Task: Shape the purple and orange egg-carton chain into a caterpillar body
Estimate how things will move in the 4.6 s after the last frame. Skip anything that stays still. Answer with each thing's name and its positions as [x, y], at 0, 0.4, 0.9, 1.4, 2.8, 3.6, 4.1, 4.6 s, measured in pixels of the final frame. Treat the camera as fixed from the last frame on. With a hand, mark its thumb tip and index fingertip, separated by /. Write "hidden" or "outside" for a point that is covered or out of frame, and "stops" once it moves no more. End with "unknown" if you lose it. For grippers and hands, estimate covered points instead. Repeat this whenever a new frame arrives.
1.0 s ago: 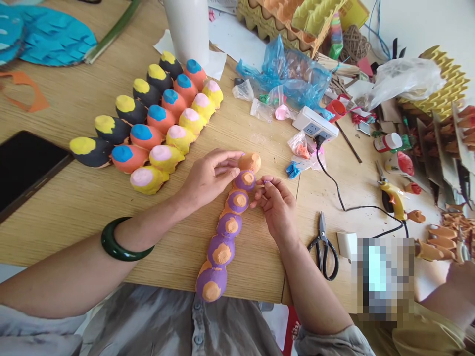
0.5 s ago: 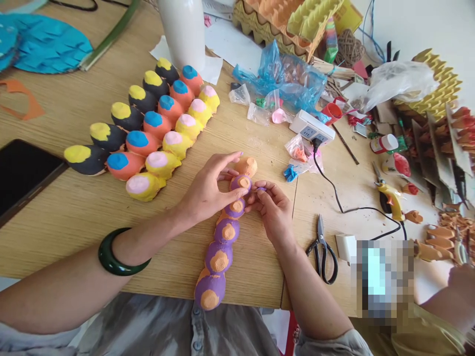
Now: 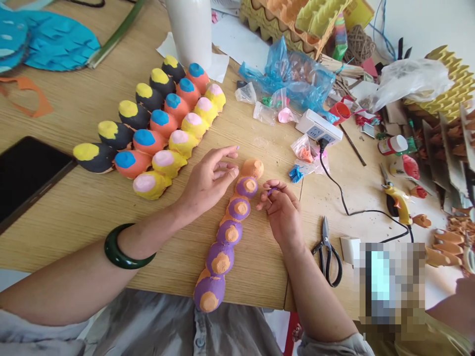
purple and orange egg-carton chain: [230, 232] [233, 237] [229, 232] [239, 229] [226, 241] [228, 239] [224, 249] [223, 253]
left hand: [239, 171]/[239, 150] [243, 176]/[243, 148] [247, 176]/[247, 144] [250, 181]/[255, 156] [253, 189]/[271, 162] [253, 177]/[261, 173] [254, 170]/[251, 183] [259, 179]/[255, 183]
right hand: [270, 190]/[270, 185] [259, 187]/[258, 187] [271, 184]/[256, 182] [263, 186]/[258, 187] [248, 198]/[250, 203] [267, 189]/[260, 201] [255, 196]/[247, 207] [255, 197]/[243, 204]

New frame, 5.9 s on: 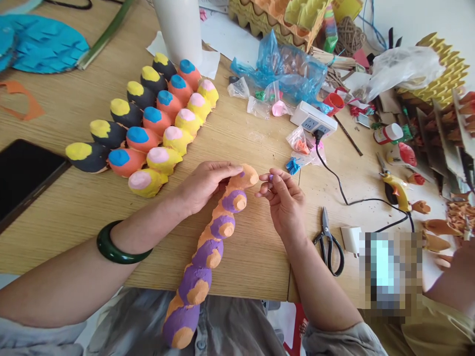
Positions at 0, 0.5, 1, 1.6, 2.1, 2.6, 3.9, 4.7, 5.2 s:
purple and orange egg-carton chain: [211, 250] [210, 261] [211, 265] [206, 266] [204, 266] [204, 268] [191, 267] [192, 261] [194, 264]
small piece of purple clay: [270, 178] [274, 177] [266, 186] [258, 190] [254, 190] [255, 186] hidden [251, 194] [250, 191]
left hand: [249, 164]/[245, 176] [258, 178]/[250, 193] [260, 183]/[252, 199] [261, 190]/[255, 200] [263, 186]/[250, 200] [261, 174]/[245, 200] [252, 181]/[239, 201] [253, 181]/[233, 199] [253, 175]/[232, 199]
right hand: [272, 175]/[270, 173] [272, 176]/[273, 175] [263, 185]/[260, 185] [255, 191]/[255, 190] [257, 188]/[256, 186] [258, 185]/[257, 184] [252, 190]/[251, 189] [249, 197]/[250, 189] [249, 196]/[250, 192]

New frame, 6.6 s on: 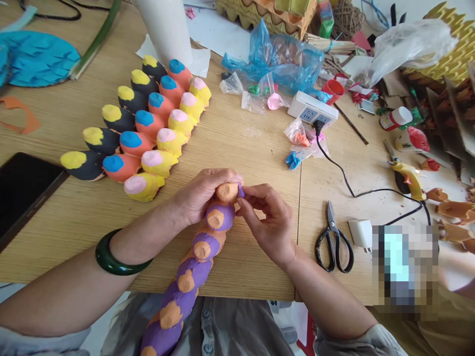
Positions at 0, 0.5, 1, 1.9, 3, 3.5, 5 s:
purple and orange egg-carton chain: [193, 268] [194, 268] [193, 266] [198, 267] [189, 272] [198, 269] [204, 267]
small piece of purple clay: [240, 192] [239, 191] [244, 192] [256, 207] [248, 205] [253, 203] [259, 201]
left hand: [248, 177]/[233, 190] [246, 177]/[229, 187] [247, 159]/[240, 192] [246, 188]/[241, 207] [248, 185]/[231, 209] [250, 187]/[240, 212] [246, 183]/[249, 201]
right hand: [237, 202]/[238, 194] [234, 203]/[228, 198] [253, 183]/[248, 178] [260, 191]/[256, 204] [250, 193]/[250, 204] [254, 189]/[256, 201] [262, 184]/[260, 199]

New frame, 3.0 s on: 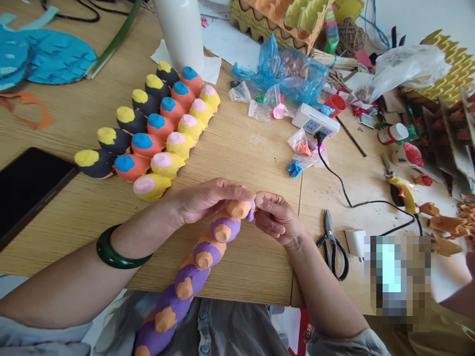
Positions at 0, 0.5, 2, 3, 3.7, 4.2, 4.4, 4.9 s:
purple and orange egg-carton chain: [194, 273] [203, 271] [209, 269] [201, 270] [215, 264] [212, 261] [211, 261] [200, 265]
small piece of purple clay: [252, 211] [257, 209] [263, 207] [254, 209] [266, 197] [264, 189] [263, 186] [252, 188]
left hand: [254, 192]/[236, 214] [255, 194]/[245, 217] [252, 190]/[253, 207] [255, 180]/[240, 205] [262, 189]/[265, 188] [258, 192]/[262, 171] [258, 189]/[264, 173] [264, 189]/[262, 191]
right hand: [254, 199]/[253, 210] [259, 195]/[259, 207] [266, 192]/[263, 205] [256, 191]/[255, 211] [266, 179]/[268, 201] [267, 181]/[263, 194] [268, 182]/[264, 192] [256, 189]/[254, 200]

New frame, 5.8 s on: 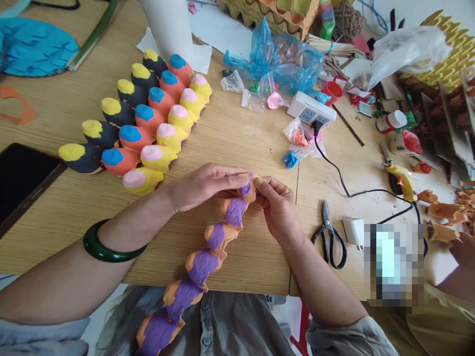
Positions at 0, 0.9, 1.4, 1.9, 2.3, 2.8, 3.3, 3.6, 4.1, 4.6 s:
purple and orange egg-carton chain: [203, 263] [207, 267] [212, 269] [218, 266] [220, 266] [223, 266] [221, 266] [222, 267] [221, 266] [212, 253]
left hand: [256, 186]/[260, 184] [249, 194]/[246, 198] [253, 194]/[258, 185] [253, 192]/[259, 173] [253, 191]/[258, 173] [252, 181]/[257, 169] [255, 195]/[261, 166] [262, 193]/[267, 170] [257, 177]/[266, 169] [258, 184]/[265, 164]
right hand: [253, 175]/[254, 189] [254, 177]/[253, 184] [257, 176]/[253, 181] [262, 175]/[256, 176] [261, 175]/[255, 178] [261, 175]/[255, 178] [258, 175]/[257, 177] [262, 176]/[255, 176] [264, 174]/[257, 176] [262, 173]/[262, 184]

